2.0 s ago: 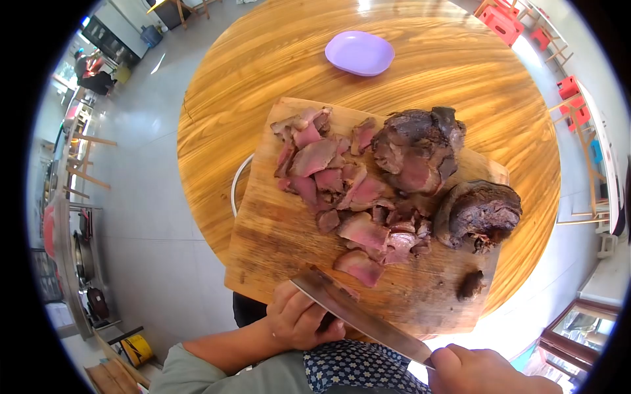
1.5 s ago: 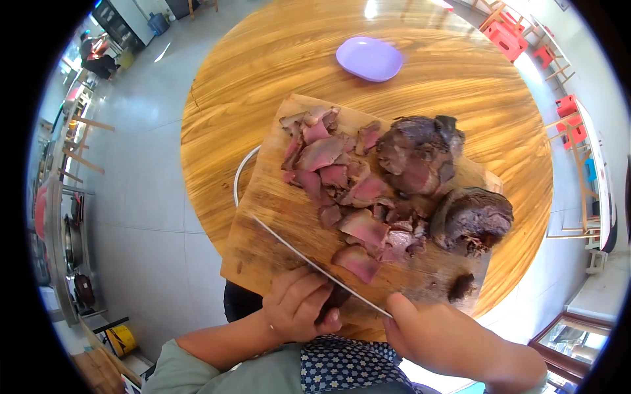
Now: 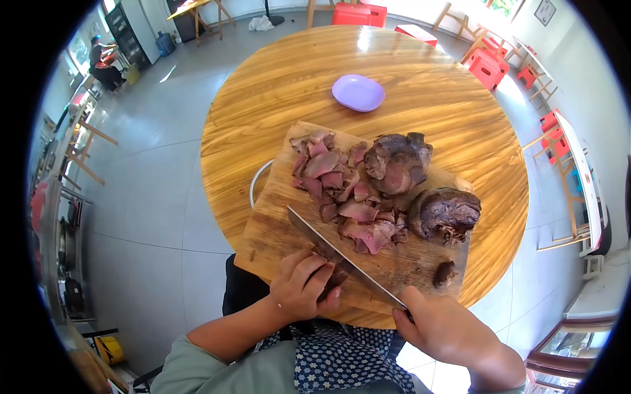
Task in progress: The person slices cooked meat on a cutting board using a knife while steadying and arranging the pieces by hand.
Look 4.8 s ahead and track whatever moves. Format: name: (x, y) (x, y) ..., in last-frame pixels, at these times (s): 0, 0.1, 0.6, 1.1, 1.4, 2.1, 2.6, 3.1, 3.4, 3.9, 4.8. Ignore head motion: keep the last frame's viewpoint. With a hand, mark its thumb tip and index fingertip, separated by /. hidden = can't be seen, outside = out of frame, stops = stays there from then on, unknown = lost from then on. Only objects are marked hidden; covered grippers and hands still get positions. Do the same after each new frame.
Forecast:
steel cleaver: (343, 258) (340, 259) (356, 287) (308, 251) (340, 273) (346, 237) (348, 262) (336, 268) (355, 292) (310, 261) (311, 243)
small block of cooked meat: (333, 278) (334, 278) (329, 286) (327, 284) (332, 280) (332, 282) (331, 282) (331, 284) (327, 288) (337, 301) (333, 273)
right hand: (394, 317)/(410, 307) (391, 318)/(406, 310) (424, 334)/(422, 320) (370, 299)/(379, 291) (398, 318)/(404, 308) (388, 278)/(396, 267) (398, 319)/(412, 307) (392, 322)/(406, 314) (428, 341)/(424, 326) (381, 301)/(381, 289) (356, 283)/(366, 276)

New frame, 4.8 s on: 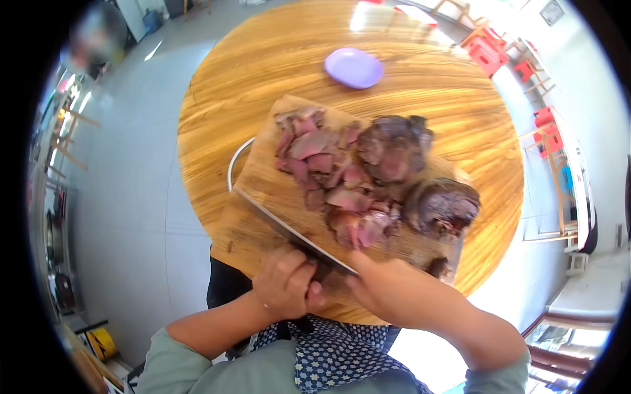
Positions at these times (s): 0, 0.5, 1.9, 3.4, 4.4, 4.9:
steel cleaver: (296, 236) (315, 255) (308, 261) (323, 280) (327, 280) (329, 272)
small block of cooked meat: (320, 270) (319, 276) (311, 282) (302, 298) (312, 283) (319, 272)
left hand: (317, 282)/(314, 263) (316, 282)/(313, 268) (320, 287)/(309, 269) (318, 299)/(302, 273) (322, 297)/(310, 269) (320, 288)/(313, 268)
right hand: (347, 283)/(357, 274) (367, 301)/(376, 289) (377, 306)/(388, 295) (400, 329)/(399, 319) (407, 317)/(400, 299) (384, 314)/(397, 303)

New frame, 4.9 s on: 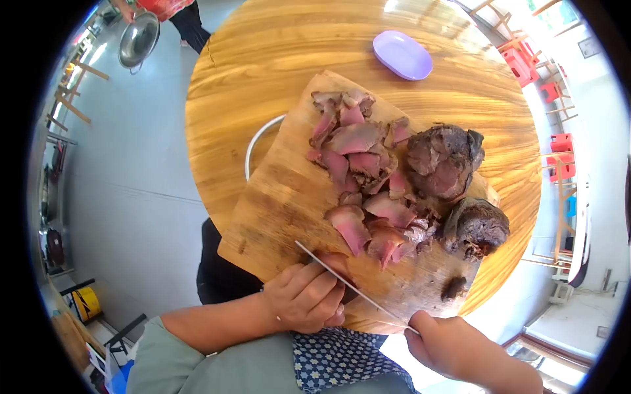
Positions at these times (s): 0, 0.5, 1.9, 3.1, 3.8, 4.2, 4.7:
steel cleaver: (352, 286) (331, 236) (422, 268) (511, 280) stops
thin pink meat slice: (335, 263) hidden (374, 259) (393, 165) outside outside (343, 191)
left hand: (343, 305)/(340, 284) (338, 301)/(339, 288) (344, 304)/(345, 290) (373, 146)/(365, 122) unknown
right hand: (405, 338)/(419, 328) (383, 290)/(387, 271) (429, 344)/(437, 338) (475, 316)/(476, 311) stops

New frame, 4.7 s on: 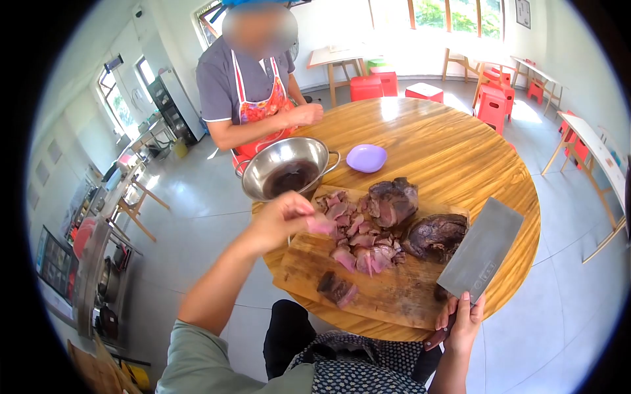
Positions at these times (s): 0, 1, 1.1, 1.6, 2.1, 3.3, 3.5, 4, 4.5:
thin pink meat slice: (318, 224) (343, 260) stops
left hand: (310, 219)/(309, 210) (330, 287)/(319, 270) (339, 301)/(324, 273) (339, 309)/(324, 280) (341, 302)/(330, 285) stops

